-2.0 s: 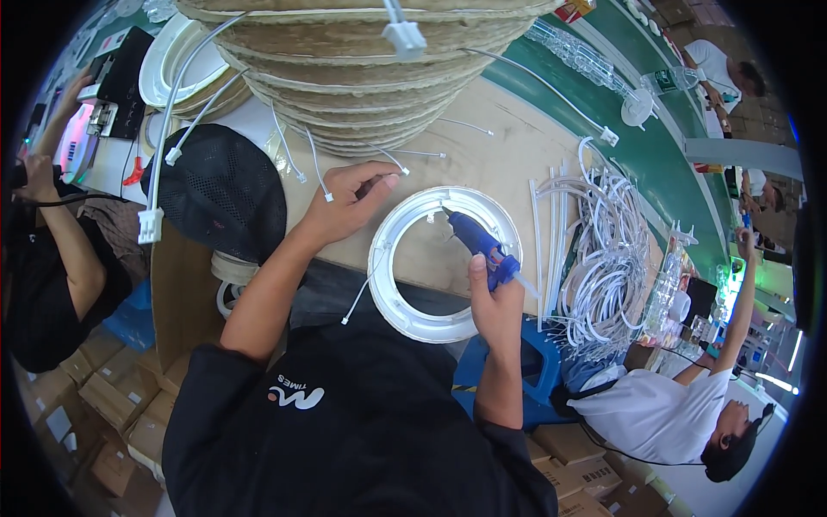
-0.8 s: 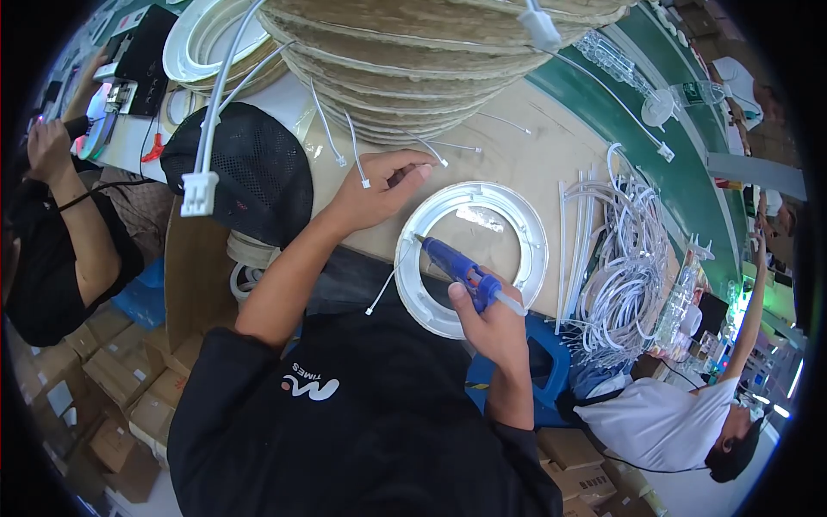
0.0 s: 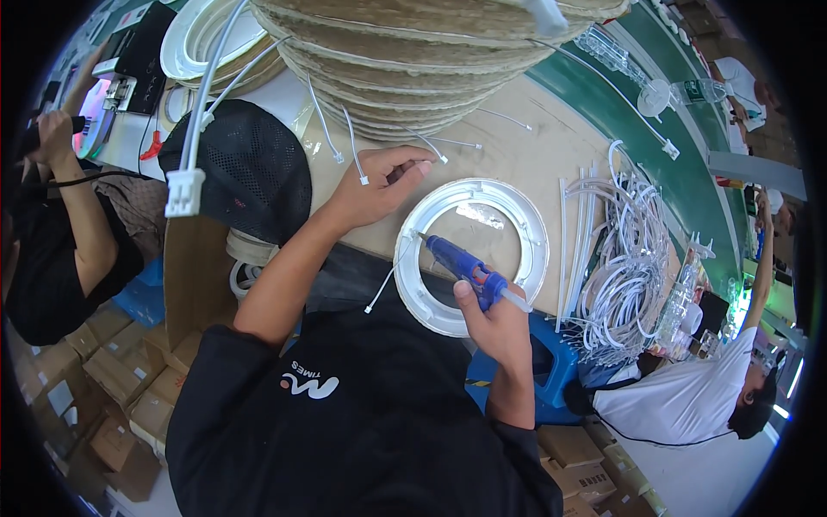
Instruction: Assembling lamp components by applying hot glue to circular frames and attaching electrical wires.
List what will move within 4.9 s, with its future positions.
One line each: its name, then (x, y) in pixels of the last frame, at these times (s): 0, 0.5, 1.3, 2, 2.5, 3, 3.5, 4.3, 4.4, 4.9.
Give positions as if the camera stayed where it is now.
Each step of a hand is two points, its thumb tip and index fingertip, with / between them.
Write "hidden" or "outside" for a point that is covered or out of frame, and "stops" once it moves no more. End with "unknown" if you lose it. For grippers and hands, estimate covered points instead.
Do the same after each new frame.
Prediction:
blue hot glue gun: (465, 266) (466, 267) (556, 275) (551, 278) (511, 243) (514, 242) (514, 247) (541, 273) (527, 263) (526, 262)
white ring lamp frame with wire: (470, 257) (470, 257) (481, 255) (479, 257) (473, 263) (473, 263) (473, 263) (495, 274) (502, 270) (502, 270)
left hand: (426, 170)/(427, 164) (424, 171)/(426, 164) (408, 238)/(404, 224) (417, 210)/(415, 196) (409, 186)/(396, 192) (409, 186)/(396, 192) (408, 186)/(395, 191) (411, 223)/(404, 217) (409, 220)/(397, 216) (410, 204)/(397, 208)
right hand: (455, 280)/(465, 279) (457, 282)/(462, 267) (548, 289)/(530, 284) (544, 292)/(532, 286) (501, 255)/(507, 243) (503, 252)/(508, 236) (506, 255)/(505, 249) (537, 287)/(537, 276) (517, 277)/(523, 263) (513, 273)/(521, 261)

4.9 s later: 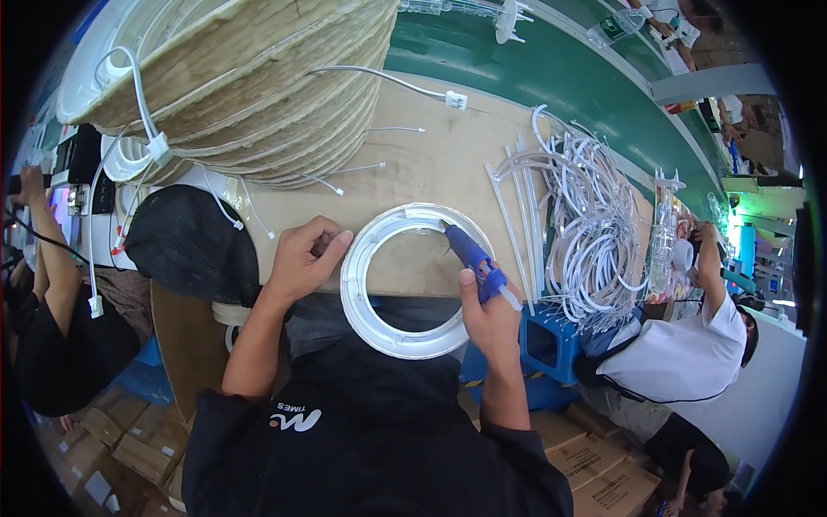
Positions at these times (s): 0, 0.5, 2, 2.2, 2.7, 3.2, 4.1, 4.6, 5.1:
blue hot glue gun: (474, 257) (474, 261) (468, 240) (469, 242) (467, 248) (559, 247) (489, 203) (473, 230) (473, 230)
white ring lamp frame with wire: (417, 280) (417, 280) (417, 280) (417, 280) (417, 280) (386, 331) outside outside outside
short stack of wired ring frames: (220, 54) (220, 54) (220, 54) (220, 54) (220, 54) (220, 54) (220, 54) (220, 54) outside
left hand: (345, 236)/(335, 242) (346, 235)/(336, 240) (328, 232)/(315, 243) (330, 231)/(316, 243) (334, 233)/(329, 234) (282, 308)/(302, 253) unknown
right hand: (462, 271)/(472, 257) (463, 274)/(469, 260) (457, 250)/(464, 257) (459, 256)/(465, 260) (458, 261)/(464, 260) (565, 254)/(533, 253) (476, 215)/(474, 222) (502, 273)/(542, 226) outside

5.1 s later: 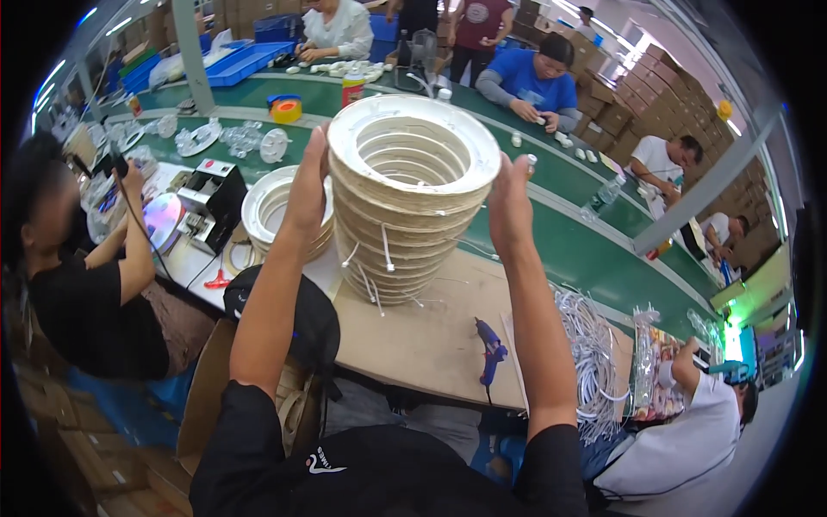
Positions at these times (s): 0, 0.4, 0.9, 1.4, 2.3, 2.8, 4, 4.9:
white ring lamp frame with wire: (413, 145) (435, 113) (539, 242) (495, 256) (510, 252) (510, 252) (510, 252) (500, 258)
short stack of wired ring frames: (411, 171) (441, 145) (541, 256) (496, 263) (436, 267) (436, 267) (436, 267) (494, 266)
tall stack of wired ring frames: (394, 252) (394, 252) (394, 252) (394, 252) (380, 214) (290, 126) (288, 155) (280, 183)
left hand: (316, 131)/(341, 122) (336, 87)/(364, 81) (508, 243)/(484, 214) (463, 264)/(442, 242) (348, 257)/(342, 249) (242, 150)/(265, 140) (233, 204)/(242, 200) (436, 273)/(427, 275)
right hand: (521, 164)/(489, 160) (542, 121)/(494, 108) (594, 239)/(572, 228) (534, 249)/(524, 240) (456, 189)/(439, 179) (376, 111)/(350, 129) (341, 175)/(328, 177) (523, 238)/(522, 257)

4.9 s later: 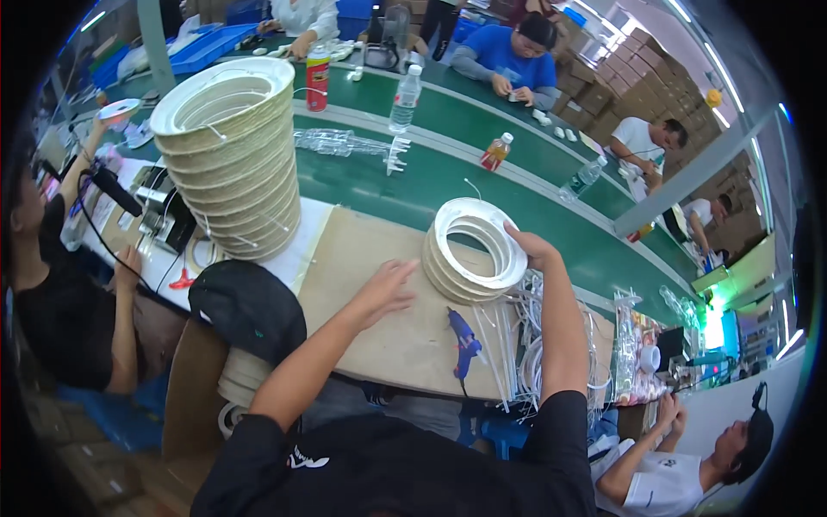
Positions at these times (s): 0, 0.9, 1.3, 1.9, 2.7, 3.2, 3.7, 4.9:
white ring lamp frame with wire: (479, 243) (377, 240) stops
short stack of wired ring frames: (473, 253) (375, 250) stops
stack of unwired cream ring frames: (246, 377) (246, 377) (246, 377) (246, 377) (245, 372) (248, 372) (235, 378) (360, 374)
left hand: (410, 262)/(402, 262) (275, 388)/(288, 348) (241, 500)/outside (216, 395)/(228, 394) (244, 367)/(254, 357) (252, 358)/(264, 348) (233, 351)/(249, 342) (425, 355)/(421, 329)
right hand: (504, 221)/(503, 240) (491, 269)/(483, 245) (418, 434)/(408, 389) (399, 332)/(398, 330) (395, 337)/(401, 335) (391, 339)/(398, 337) (264, 408)/(258, 387) (375, 429)/(394, 386)

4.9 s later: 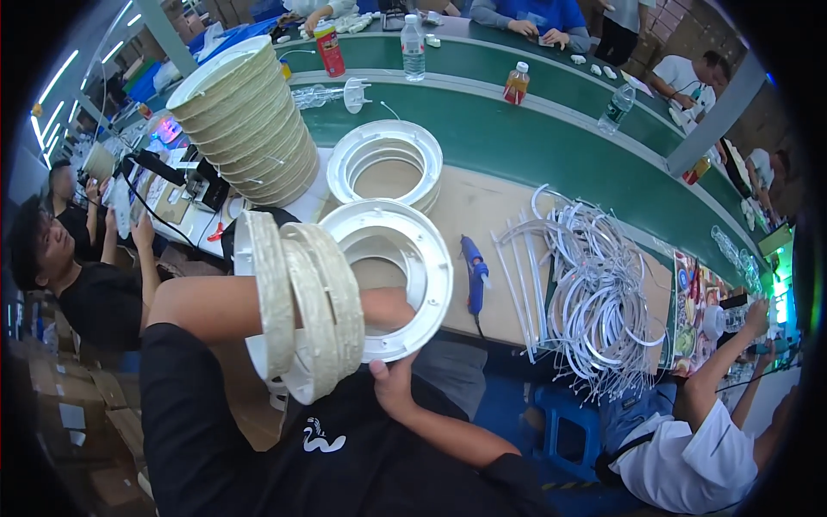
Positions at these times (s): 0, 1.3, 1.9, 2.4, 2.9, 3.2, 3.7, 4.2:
white ring lamp frame with wire: (385, 164) (351, 157) (356, 147) stops
short stack of wired ring frames: (385, 173) (353, 168) (356, 153) stops
stack of unwired cream ring frames: (346, 292) (370, 280) (352, 272) (323, 270) (298, 263) (294, 265) (275, 249) (295, 246)
left hand: (440, 290)/(441, 265) (430, 308)/(431, 293) (399, 305)/(401, 301) (374, 299)/(370, 298) (335, 300)/(341, 288) (318, 309)/(336, 292) (192, 268)/(242, 283) (347, 298)/(356, 298)
right hand: (366, 358)/(405, 322) (394, 143)/(411, 169) (435, 246)/(450, 215) (430, 243)/(442, 218) (418, 237)/(430, 222) (414, 241)/(428, 226) (409, 239)/(428, 210) (367, 244)/(408, 205)

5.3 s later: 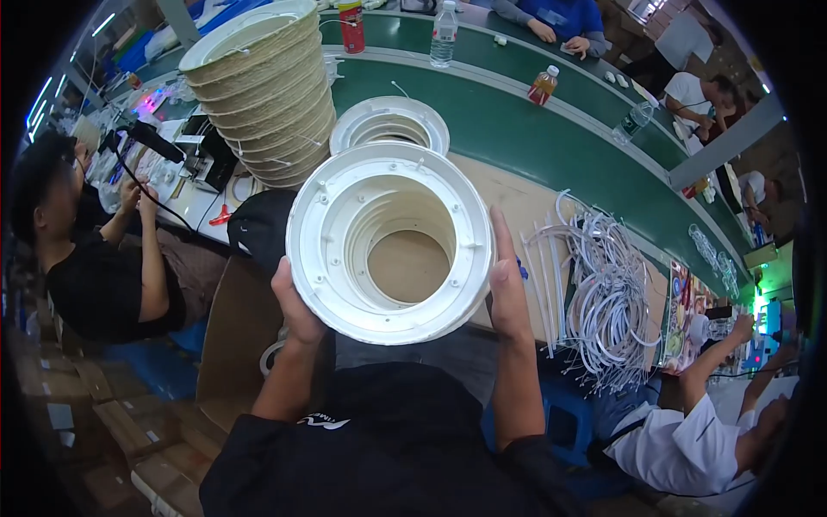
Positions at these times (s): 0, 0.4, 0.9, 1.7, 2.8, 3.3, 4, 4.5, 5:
stack of unwired cream ring frames: (392, 246) (394, 245) (395, 251) (419, 241) (416, 244) (437, 241) stops
white LED strip with wire: hidden hidden hidden hidden hidden hidden (631, 270) (648, 174) (683, 116)
right hand: (488, 255)/(492, 210) (485, 271)/(491, 205) (492, 230)/(466, 216) (491, 235)/(461, 214) (482, 302)/(471, 277) (532, 333)/(529, 330) (652, 250)/(642, 248) (678, 173)/(662, 158) (648, 165)/(651, 118)

